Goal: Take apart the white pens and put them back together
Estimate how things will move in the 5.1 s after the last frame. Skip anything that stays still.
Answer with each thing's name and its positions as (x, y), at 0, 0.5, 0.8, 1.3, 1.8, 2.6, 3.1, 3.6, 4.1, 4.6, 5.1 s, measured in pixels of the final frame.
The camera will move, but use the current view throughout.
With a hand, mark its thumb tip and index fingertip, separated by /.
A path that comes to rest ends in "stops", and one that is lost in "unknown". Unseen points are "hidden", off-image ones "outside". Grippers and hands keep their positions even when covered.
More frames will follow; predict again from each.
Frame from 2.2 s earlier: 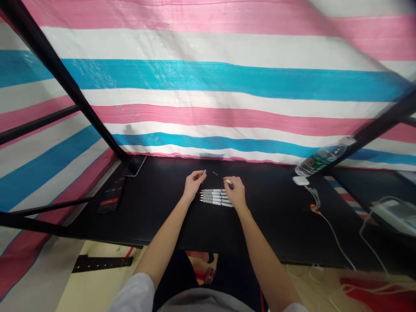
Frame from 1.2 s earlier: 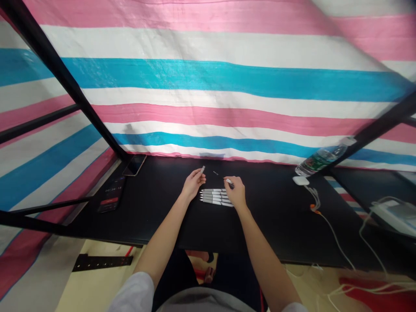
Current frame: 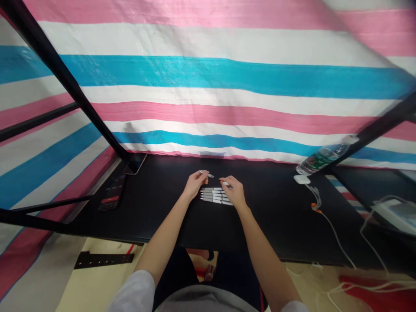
white pen with grey grip: (225, 183) (222, 181) (225, 177) (222, 177) (217, 180) (218, 179) (218, 177) stops
left hand: (208, 173)/(209, 173) (213, 179)/(214, 178) (210, 175)/(210, 174) (209, 174)/(209, 174) (211, 176)/(210, 178) (211, 177)/(210, 175) (208, 173)/(206, 176) (206, 171)/(203, 180) (207, 171)/(204, 179) (207, 172)/(207, 173) (208, 174)/(207, 171)
right hand: (222, 181)/(218, 180) (222, 180)/(219, 178) (228, 177)/(228, 171) (224, 179)/(221, 175) (222, 183)/(218, 180) (227, 176)/(227, 177) (230, 175)/(230, 176) stops

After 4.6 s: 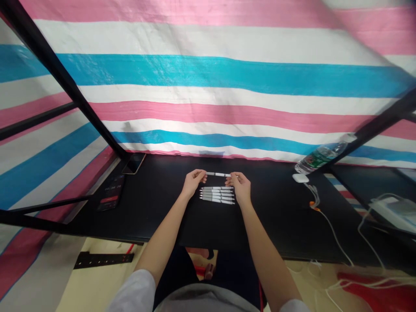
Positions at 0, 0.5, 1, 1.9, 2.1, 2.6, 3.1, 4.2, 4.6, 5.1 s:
white pen with grey grip: (218, 174) (218, 174) (219, 175) (219, 174) (219, 175) (220, 175) (236, 180) (233, 181) (227, 179) (218, 180)
left hand: (206, 172)/(207, 172) (207, 173)/(206, 170) (207, 172)/(207, 174) (208, 174)/(208, 173) (208, 174)/(208, 173) (209, 175)/(209, 175) (204, 170)/(207, 173) (213, 179)/(214, 176) (215, 183)/(215, 182) (207, 179)/(208, 181)
right hand: (231, 172)/(231, 175) (231, 172)/(231, 175) (231, 172)/(231, 175) (232, 172)/(231, 173) (232, 172)/(231, 173) (233, 172)/(232, 172) (254, 170)/(248, 175) (252, 173)/(249, 180) (239, 171)/(235, 176) (228, 180)/(228, 178)

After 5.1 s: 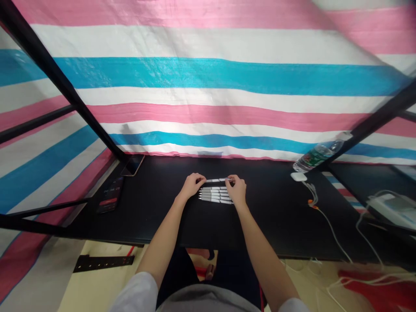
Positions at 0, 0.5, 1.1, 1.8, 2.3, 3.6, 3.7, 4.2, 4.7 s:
white pen with grey grip: (215, 188) (215, 188) (217, 183) (218, 179) stops
white pen with grey grip: (215, 192) (215, 192) (217, 186) (217, 182) stops
white pen with grey grip: (215, 197) (215, 197) (216, 189) (216, 184) stops
white pen with grey grip: (215, 201) (215, 201) (216, 192) stops
left hand: (205, 180)/(206, 182) (213, 189)/(214, 182) (216, 194)/(219, 180) (217, 191)/(217, 175) (204, 189)/(207, 182) (204, 186)/(206, 188) (204, 186)/(206, 187) (203, 185)/(202, 190) (205, 187)/(207, 185)
right hand: (227, 180)/(227, 178) (226, 181)/(224, 182) (223, 180)/(221, 177) (225, 180)/(224, 174) (225, 185)/(219, 185) (214, 192)/(213, 191) stops

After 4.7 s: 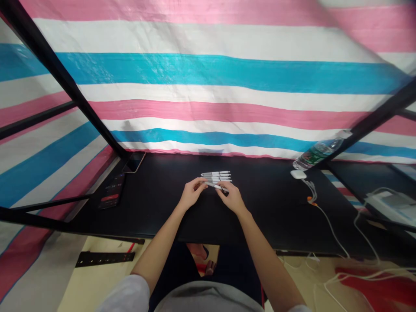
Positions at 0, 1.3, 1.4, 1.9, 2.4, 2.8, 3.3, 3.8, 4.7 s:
white pen with grey grip: (216, 186) (217, 188) (217, 188) (220, 188) (220, 189) (218, 189) (226, 184) (236, 180) (232, 179)
right hand: (218, 188)/(216, 187) (217, 189)/(213, 187) (216, 189)/(212, 187) (218, 186)/(215, 186) (218, 187)/(213, 187) (215, 188)/(211, 188) (223, 183)/(223, 183) (238, 174)/(231, 173) (230, 179)/(228, 177)

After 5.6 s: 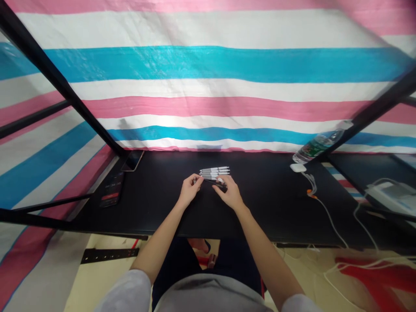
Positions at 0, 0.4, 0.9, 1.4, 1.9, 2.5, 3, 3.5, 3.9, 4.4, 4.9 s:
left hand: (204, 177)/(202, 181) (206, 179)/(206, 178) (199, 173)/(199, 176) (206, 179)/(206, 180) (198, 173)/(197, 175) (207, 181)/(207, 183) (206, 179)/(207, 178) (202, 176)/(203, 174) (198, 174)/(196, 175) (196, 171)/(199, 173) (199, 175)/(199, 173)

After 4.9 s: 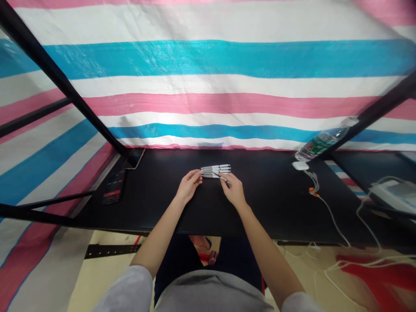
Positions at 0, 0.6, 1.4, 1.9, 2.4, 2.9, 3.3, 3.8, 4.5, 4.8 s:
white pen with grey grip: (224, 179) (219, 181) (213, 181) stops
left hand: (200, 173)/(200, 171) (203, 175)/(202, 173) (206, 177)/(206, 176) stops
right hand: (222, 178)/(217, 175) (219, 182)/(213, 179) (216, 182)/(212, 181) (216, 183)/(213, 183) stops

